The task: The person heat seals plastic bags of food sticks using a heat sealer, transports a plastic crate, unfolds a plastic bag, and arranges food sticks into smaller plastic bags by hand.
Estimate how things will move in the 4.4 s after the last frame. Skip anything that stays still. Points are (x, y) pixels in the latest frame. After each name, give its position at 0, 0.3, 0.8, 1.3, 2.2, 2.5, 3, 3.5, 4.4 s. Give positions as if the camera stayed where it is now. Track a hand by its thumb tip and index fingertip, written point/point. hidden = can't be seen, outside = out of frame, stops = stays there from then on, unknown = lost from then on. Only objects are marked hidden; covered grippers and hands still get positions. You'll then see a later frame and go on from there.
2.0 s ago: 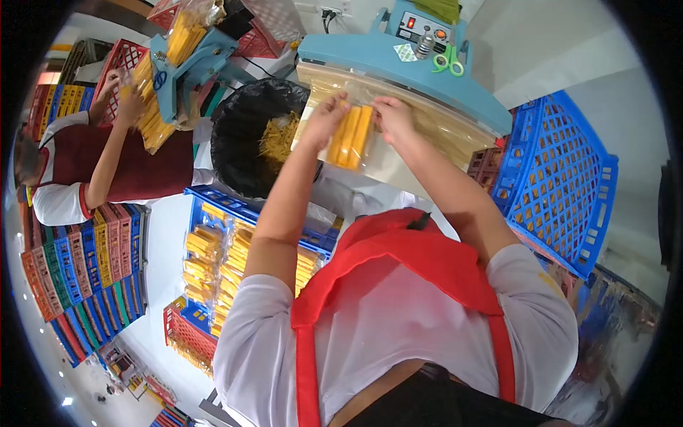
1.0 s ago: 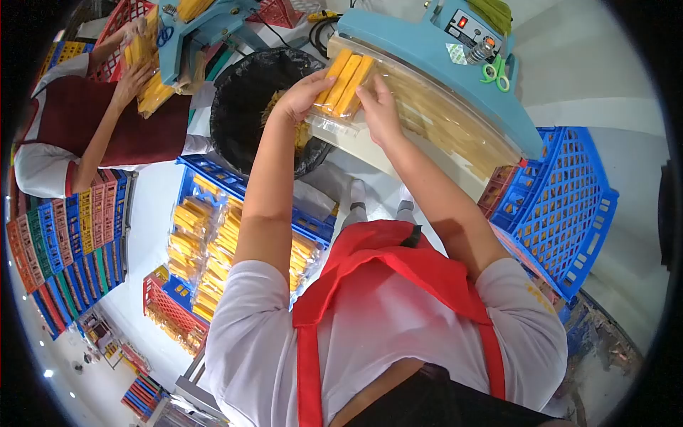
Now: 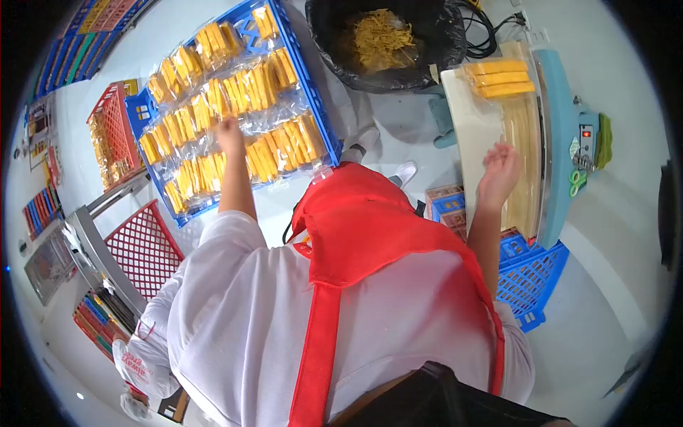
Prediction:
clear bag of yellow food sticks: (306, 139) (307, 134) (291, 111) (290, 106) (230, 128) (210, 138) (341, 74) (520, 103) (610, 170)
left hand: (231, 117)/(235, 120) (323, 150)/(308, 157) (289, 148)/(285, 149) (306, 133)/(296, 136) (276, 132)/(222, 132) (246, 155)/(181, 153) (299, 307)/(134, 22) (566, 227)/outside (607, 260)/(651, 130)
right hand: (513, 151)/(508, 143) (419, 161)/(416, 158) (422, 158)/(420, 150) (305, 103)/(307, 94) (226, 145)/(224, 129) (302, 50)/(293, 65) (452, 51)/(362, 52) (566, 165)/(509, 149) (616, 212)/(614, 174)

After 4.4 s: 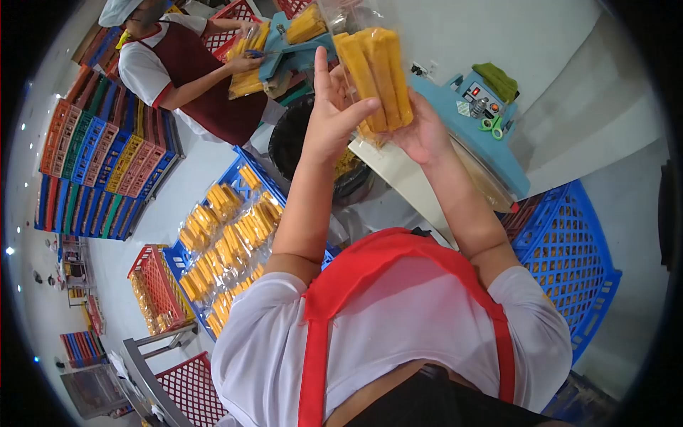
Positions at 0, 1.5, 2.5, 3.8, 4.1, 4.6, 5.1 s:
clear bag of yellow food sticks: (374, 81) (334, 110) (354, 122) (305, 124) (320, 121) (312, 116) (319, 121)
left hand: (373, 100)/(323, 51) (300, 103)/(329, 82) (339, 123)/(326, 81) (270, 130)/(292, 102) unknown
right hand: (414, 85)/(382, 79) (368, 138)/(370, 106) (387, 131)/(403, 76) (378, 146)/(363, 121) (368, 146)/(358, 121) (384, 138)/(382, 124) (374, 166)/(365, 147)

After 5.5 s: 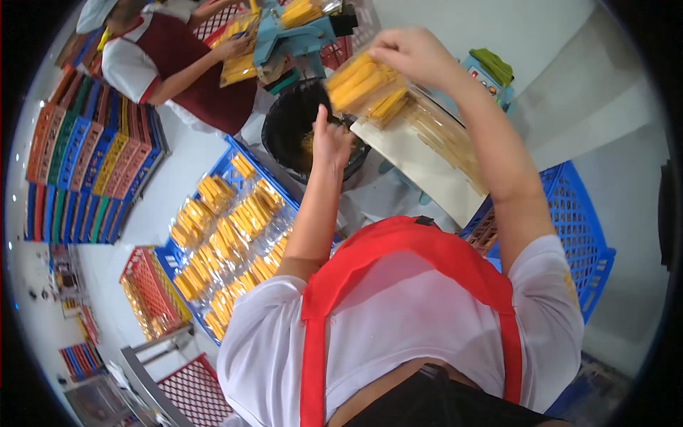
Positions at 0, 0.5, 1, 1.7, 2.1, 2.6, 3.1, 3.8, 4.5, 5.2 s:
clear bag of yellow food sticks: (360, 81) (383, 96) (371, 90) (394, 96) (351, 84) (365, 91) (406, 116) (460, 144) (468, 142) (458, 165)
left hand: (322, 108)/(334, 109) (383, 121)/(338, 73) (379, 108)/(348, 64) (380, 110)/(365, 54) (352, 99)/(348, 73) (335, 90)/(359, 70) (378, 92)/(416, 93) (460, 154)/(448, 122) (461, 142)/(463, 135) (460, 124)/(461, 125)
right hand: (374, 54)/(378, 55) (378, 45)/(375, 45) (389, 103)/(405, 55) (399, 113)/(399, 61) (394, 125)/(387, 64) (398, 120)/(391, 68) (398, 80)/(389, 88) (458, 160)/(473, 135) (476, 153)/(475, 146) (477, 139)/(476, 130)

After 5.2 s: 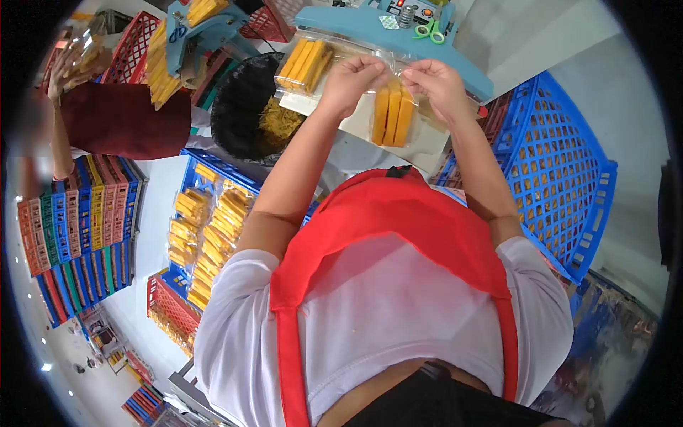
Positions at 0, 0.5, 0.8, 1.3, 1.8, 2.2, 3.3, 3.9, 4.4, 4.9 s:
clear bag of yellow food sticks: (393, 113) (397, 120) (395, 124) (392, 132) (392, 134) (385, 51) (394, 53) (337, 52) (343, 46) (391, 118)
left hand: (381, 66)/(382, 67) (380, 79)/(366, 64) (375, 88)/(381, 90) (385, 97)/(390, 90) (382, 100)/(387, 94) (323, 52)/(356, 45) (371, 100)/(349, 47) (309, 63)/(286, 49) (302, 66)/(295, 55) (369, 80)/(367, 72)
right hand: (408, 76)/(406, 66) (409, 81)/(414, 67) (403, 84)/(406, 70) (395, 105)/(391, 99) (386, 108)/(385, 109) (408, 32)/(391, 29) (407, 22)/(383, 18) (371, 57)/(360, 60) (386, 51)/(378, 51) (387, 84)/(388, 84)

